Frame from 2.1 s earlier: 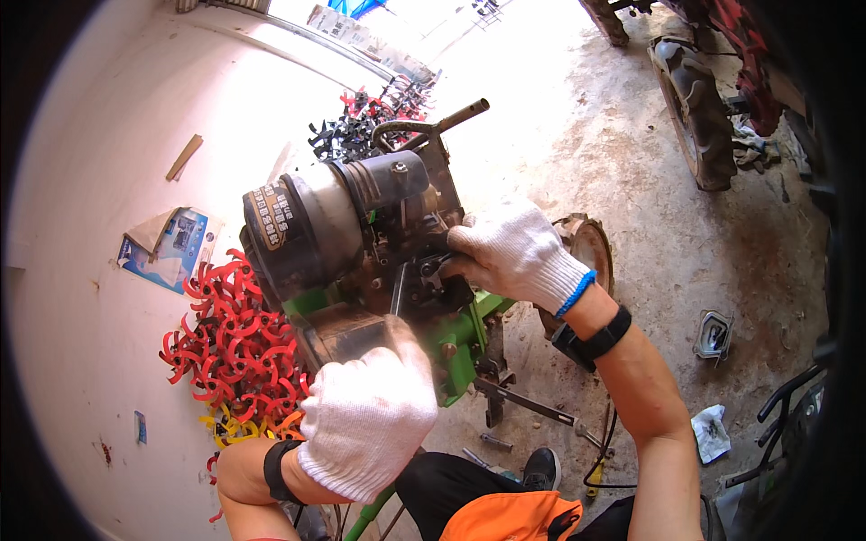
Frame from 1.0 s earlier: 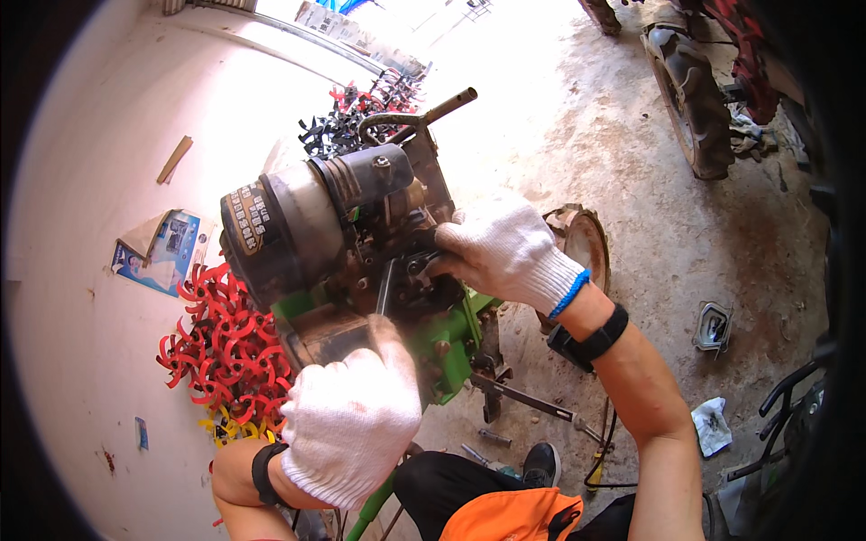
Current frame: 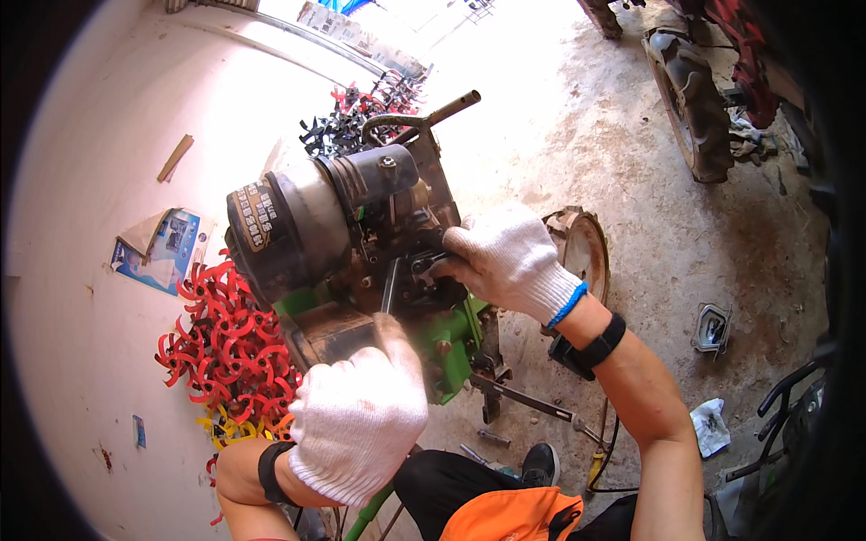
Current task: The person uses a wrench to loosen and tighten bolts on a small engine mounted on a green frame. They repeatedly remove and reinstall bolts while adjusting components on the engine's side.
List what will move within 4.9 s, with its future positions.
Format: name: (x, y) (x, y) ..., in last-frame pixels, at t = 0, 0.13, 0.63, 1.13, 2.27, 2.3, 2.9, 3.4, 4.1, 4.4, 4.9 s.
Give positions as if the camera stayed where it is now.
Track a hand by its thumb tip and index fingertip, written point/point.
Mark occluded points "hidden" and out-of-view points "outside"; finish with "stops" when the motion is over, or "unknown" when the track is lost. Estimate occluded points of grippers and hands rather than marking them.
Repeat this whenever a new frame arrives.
dark offset ring wrench: (387, 295) (388, 296) (379, 301) hidden hidden hidden (617, 408) (619, 421) (553, 286) (561, 296) (526, 326)
dark double-ended wrench: (392, 295) (394, 296) (386, 299) (565, 435) (589, 465) (588, 466) (572, 465) stops
small dark rocker arm: (430, 261) (430, 260) (437, 218) (581, 178) (690, 366) (682, 371) (697, 350) (708, 330) stops
thin metal push rod: (724, 334) (724, 334) (724, 334) (724, 334) (724, 334) (724, 334) (725, 329) (726, 326) (602, 323) (617, 305) (585, 314)
left hand: (376, 377)/(374, 320) (378, 376)/(376, 320) (355, 378)/(360, 322) (536, 448)/(555, 418) (567, 460)/(576, 455) (566, 460)/(574, 456) (615, 426)/(625, 422) (615, 442)/(624, 439) (582, 291)/(588, 281) (581, 295)/(588, 307) (554, 314)/(557, 330)
right hand: (437, 270)/(459, 247) (437, 269)/(460, 247) (438, 232)/(466, 205) (582, 186)/(585, 175) (691, 372)/(698, 365) (683, 379)/(690, 372) (691, 342)/(702, 337) (712, 349)/(710, 363) (633, 344)/(633, 338) (667, 286)/(659, 282) (727, 195)/(716, 192)

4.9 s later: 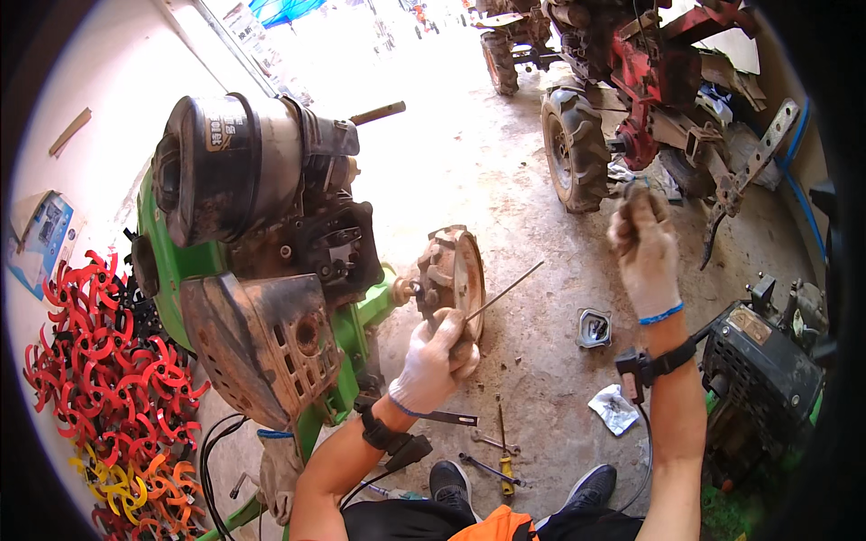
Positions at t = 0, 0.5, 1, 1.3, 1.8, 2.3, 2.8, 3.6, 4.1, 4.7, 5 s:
dark offset ring wrench: (432, 322) (424, 312) (466, 339) (467, 344) hidden hidden hidden hidden hidden hidden hidden
thin metal push rod: (503, 292) (480, 299) (399, 257) (387, 251) (353, 258) (350, 260) hidden hidden hidden hidden hidden
left hand: (460, 308)/(464, 323) (444, 304)/(457, 330) (482, 337)/(486, 355) (484, 340)/(486, 356) (490, 349)/(493, 351) (492, 353)/(492, 352) (485, 351)/(487, 362) (494, 353)/(494, 353) (497, 353)/(492, 359) (497, 386)/(501, 356) (502, 365)/(505, 354)
right hand: (618, 196)/(607, 196) (510, 274)/(501, 262) (446, 259)/(434, 241) (427, 260)/(416, 241) (376, 276)/(367, 244) (366, 267)/(365, 255) (367, 267)/(365, 252) (367, 268)/(360, 251) (368, 268)/(371, 255) (367, 270)/(365, 261) (367, 271)/(365, 253)

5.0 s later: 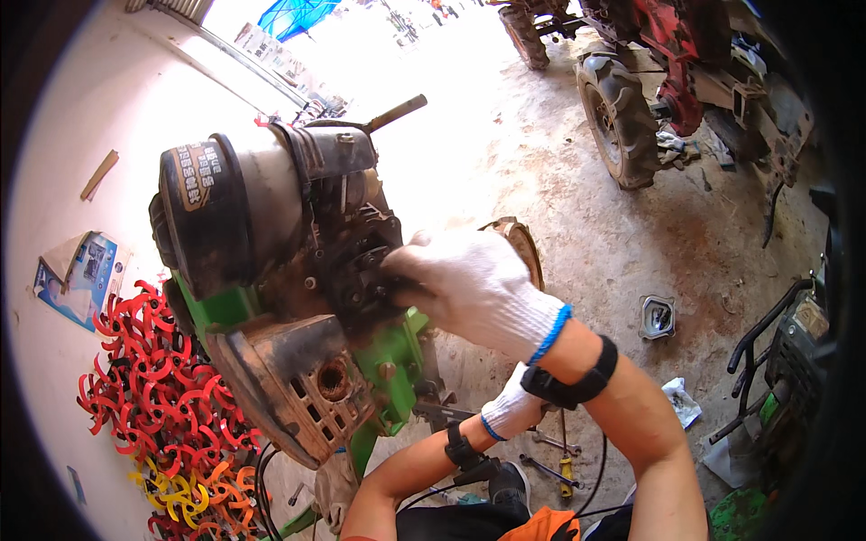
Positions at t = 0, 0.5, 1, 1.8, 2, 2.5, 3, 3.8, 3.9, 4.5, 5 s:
dark offset ring wrench: hidden hidden hidden (586, 415) (583, 408) (585, 405) (584, 403) (550, 329) (544, 329) (550, 349) (544, 332)
small dark rocker arm: (658, 316) (658, 316) (658, 316) (658, 316) (658, 316) (659, 317) (662, 315) (579, 332) (576, 331) (572, 337) (576, 340)
left hand: (561, 367)/(565, 354) (562, 371)/(566, 356) (581, 369)/(581, 373) (597, 425)/(591, 441) (593, 418)/(589, 432) (596, 415)/(590, 431) (596, 411)/(591, 427) (566, 334)/(574, 345) (562, 336)/(570, 345) (568, 348)/(565, 331) (563, 346)/(569, 343)
right hand: (407, 288)/(402, 268) (405, 274)/(404, 255) (418, 276)/(417, 256) (678, 306)/(677, 298) (689, 317)/(687, 309) (666, 326)/(669, 306) (665, 326)/(670, 314) (595, 321)/(582, 313) (596, 309)/(586, 305) (586, 332)/(578, 323) (584, 350)/(568, 308)

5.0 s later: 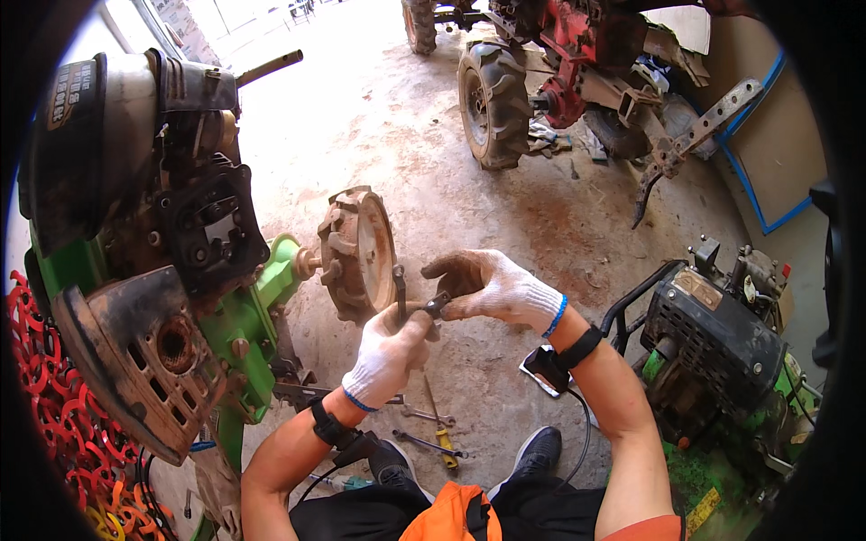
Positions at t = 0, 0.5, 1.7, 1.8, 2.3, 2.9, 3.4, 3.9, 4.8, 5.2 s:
dark offset ring wrench: (401, 300) (403, 302) (391, 298) (390, 299) (389, 295) (384, 293) (385, 291) (377, 292) (360, 288) (363, 292)
small dark rocker arm: (436, 304) (429, 305) (432, 293) (428, 297) (424, 294) (423, 295) (421, 296) (414, 294) (411, 287) (406, 297)
left hand: (422, 313)/(428, 311) (418, 305)/(429, 317) (419, 310)/(421, 306) (418, 309)/(418, 301) (420, 312)/(418, 301) (406, 301)/(412, 297) (410, 302)/(413, 291) (408, 299)/(407, 288) (392, 298)/(388, 286) (394, 300)/(391, 287)
right hand: (445, 316)/(424, 275) (436, 313)/(420, 294) (443, 294)/(431, 285) (442, 293)/(432, 287) (441, 291)/(429, 269) (438, 277)/(427, 280) (433, 296)/(425, 291) (428, 308)/(418, 279) (420, 306)/(409, 267) (412, 308)/(394, 279)

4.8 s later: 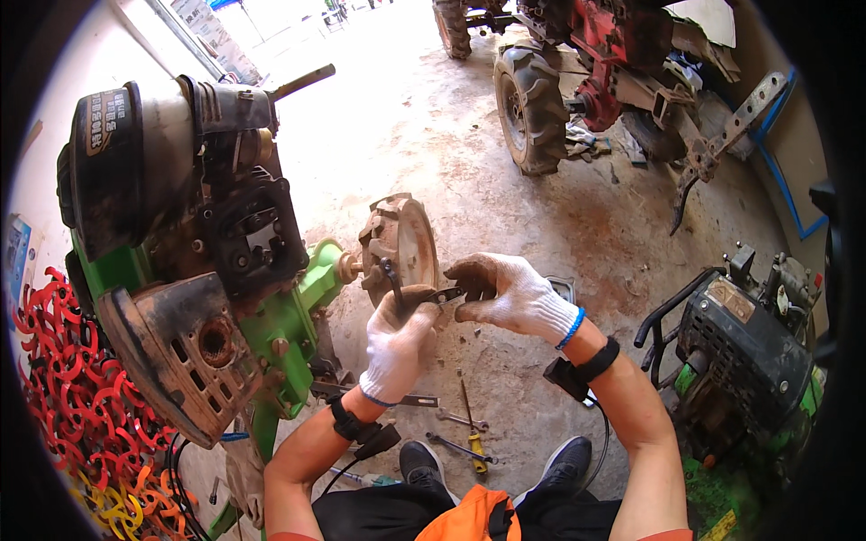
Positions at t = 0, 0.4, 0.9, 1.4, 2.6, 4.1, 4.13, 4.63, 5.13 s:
dark offset ring wrench: (398, 293) (401, 298) hidden hidden hidden (482, 375) (488, 383) (500, 400) (497, 396)
small dark rocker arm: (448, 293) (442, 303) (293, 261) (255, 255) (255, 258) hidden hidden (267, 252) (267, 252)
left hand: (429, 304)/(426, 292) (431, 306)/(428, 293) (432, 323)/(428, 314) (430, 341)/(427, 329) (426, 344)/(424, 325) (492, 382)/(494, 383) (500, 395)/(501, 397) (510, 410)/(509, 415) (507, 407)/(507, 413)
right hand: (456, 312)/(446, 274) (448, 314)/(430, 285) (322, 284)/(307, 246) (286, 272)/(261, 230) (296, 264)/(271, 244) (537, 237)/(539, 230) (554, 245)/(556, 239) (566, 291)/(567, 284) (556, 293)/(556, 294)

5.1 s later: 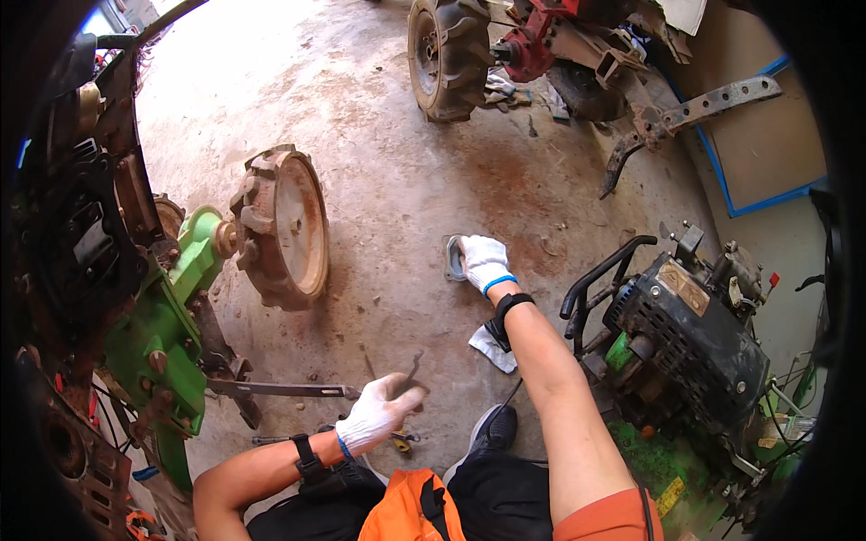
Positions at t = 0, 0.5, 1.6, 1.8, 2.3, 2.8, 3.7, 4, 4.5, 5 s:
dark offset ring wrench: (409, 376) (412, 376) (411, 374) (412, 375) (412, 375) (338, 287) (295, 277) (317, 284) (303, 285) (309, 297)
small metal pivot nut: hidden hidden hidden (478, 231) (447, 229) (395, 226) (336, 287) (351, 300) (358, 298) (350, 329)
left hand: (422, 389)/(423, 392) (424, 390)/(423, 391) (425, 389)/(426, 390) (426, 389)/(426, 390) (426, 389)/(425, 392) (360, 297)/(366, 294) (322, 292)/(326, 281) (336, 298)/(347, 293) (320, 290)/(333, 301) (323, 297)/(333, 306)
right hand: (463, 251)/(463, 252) (461, 258)/(466, 249) (462, 248)/(470, 246) (474, 239)/(480, 237) (461, 255)/(467, 249) (400, 238)/(395, 221) (343, 304)/(328, 242) (350, 322)/(332, 278) (364, 309)/(350, 286) (355, 339)/(340, 332)

